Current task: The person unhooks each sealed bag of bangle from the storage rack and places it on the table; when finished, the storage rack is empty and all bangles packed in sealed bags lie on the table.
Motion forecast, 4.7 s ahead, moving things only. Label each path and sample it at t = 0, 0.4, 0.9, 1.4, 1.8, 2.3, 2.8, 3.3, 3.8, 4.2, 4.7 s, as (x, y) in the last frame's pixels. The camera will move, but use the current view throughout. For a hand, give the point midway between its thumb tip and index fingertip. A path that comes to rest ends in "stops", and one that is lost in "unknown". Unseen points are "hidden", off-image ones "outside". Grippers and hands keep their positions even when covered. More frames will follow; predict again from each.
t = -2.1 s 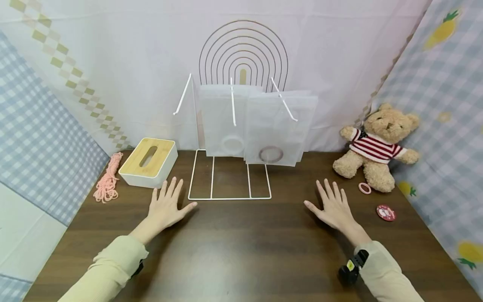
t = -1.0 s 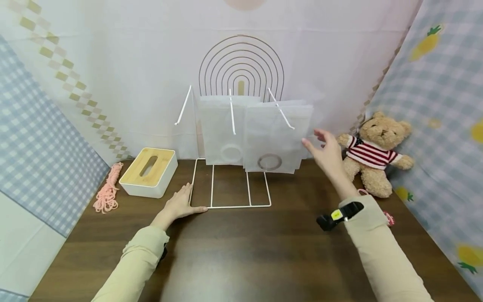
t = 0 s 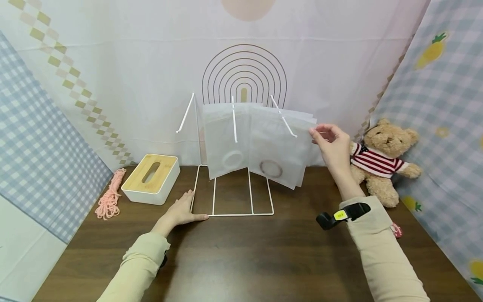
sealed white bag with brown bangle: (278, 150) (280, 151) (286, 161) (294, 168) (311, 181) (320, 197) (310, 199) stops
right hand: (314, 130) (315, 128) (319, 129) (328, 137) (352, 147) (345, 163) (327, 169) (320, 153) (318, 113) (313, 122) (307, 125)

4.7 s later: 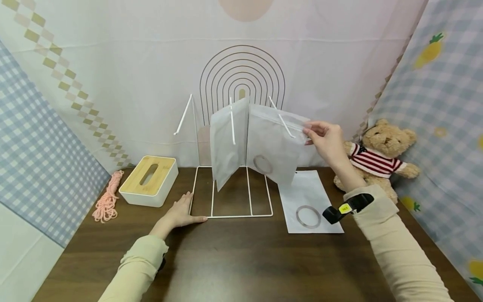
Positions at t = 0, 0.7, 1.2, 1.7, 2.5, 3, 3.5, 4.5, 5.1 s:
sealed white bag with brown bangle: (275, 144) (290, 166) (301, 180) (327, 228) (321, 266) (324, 272) (315, 277) stops
sealed white bag with pale bangle: hidden (270, 141) (270, 141) (270, 141) (270, 141) (270, 141) (270, 141) (276, 144) (281, 160)
right hand: (304, 128) (318, 138) (328, 147) (356, 183) (335, 228) (336, 237) (329, 213) (305, 120) (313, 131)

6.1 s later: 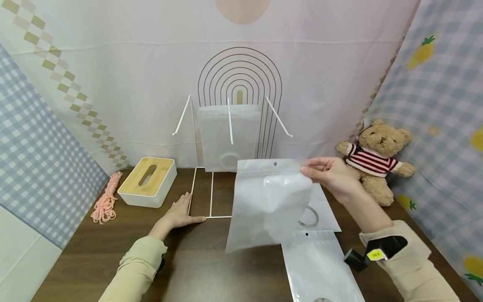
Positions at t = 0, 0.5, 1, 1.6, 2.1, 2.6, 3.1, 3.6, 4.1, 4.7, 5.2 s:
sealed white bag with pale bangle: (269, 204) (250, 250) (250, 267) stops
sealed white bag with white bangle: (229, 138) (229, 138) (229, 138) (229, 138) (229, 138) (229, 138) (230, 142) (229, 155) (234, 169) (231, 183) (221, 191)
right hand: (301, 169) (274, 204) (271, 227) (268, 216) (263, 201) stops

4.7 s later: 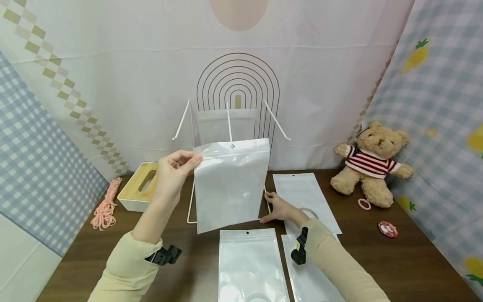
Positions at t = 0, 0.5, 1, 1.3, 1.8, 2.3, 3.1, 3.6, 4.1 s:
sealed white bag with white bangle: (230, 185) (221, 192) (173, 254) (176, 261) (180, 272) (183, 266) stops
sealed white bag with pale bangle: (226, 126) (226, 126) (226, 126) (226, 126) (226, 126) (226, 126) (229, 140) (230, 157) (229, 169)
left hand: (202, 157) (185, 174) (145, 215) (154, 223) (164, 241) (177, 209) (205, 123) (202, 138) (199, 152)

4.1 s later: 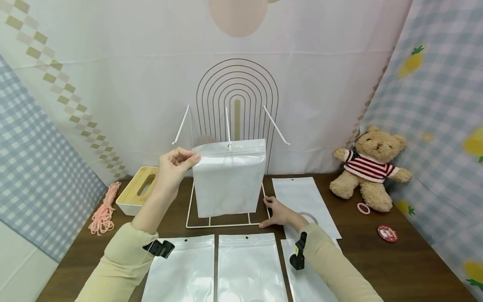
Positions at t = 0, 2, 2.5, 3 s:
sealed white bag with pale bangle: (229, 178) hidden hidden (114, 281)

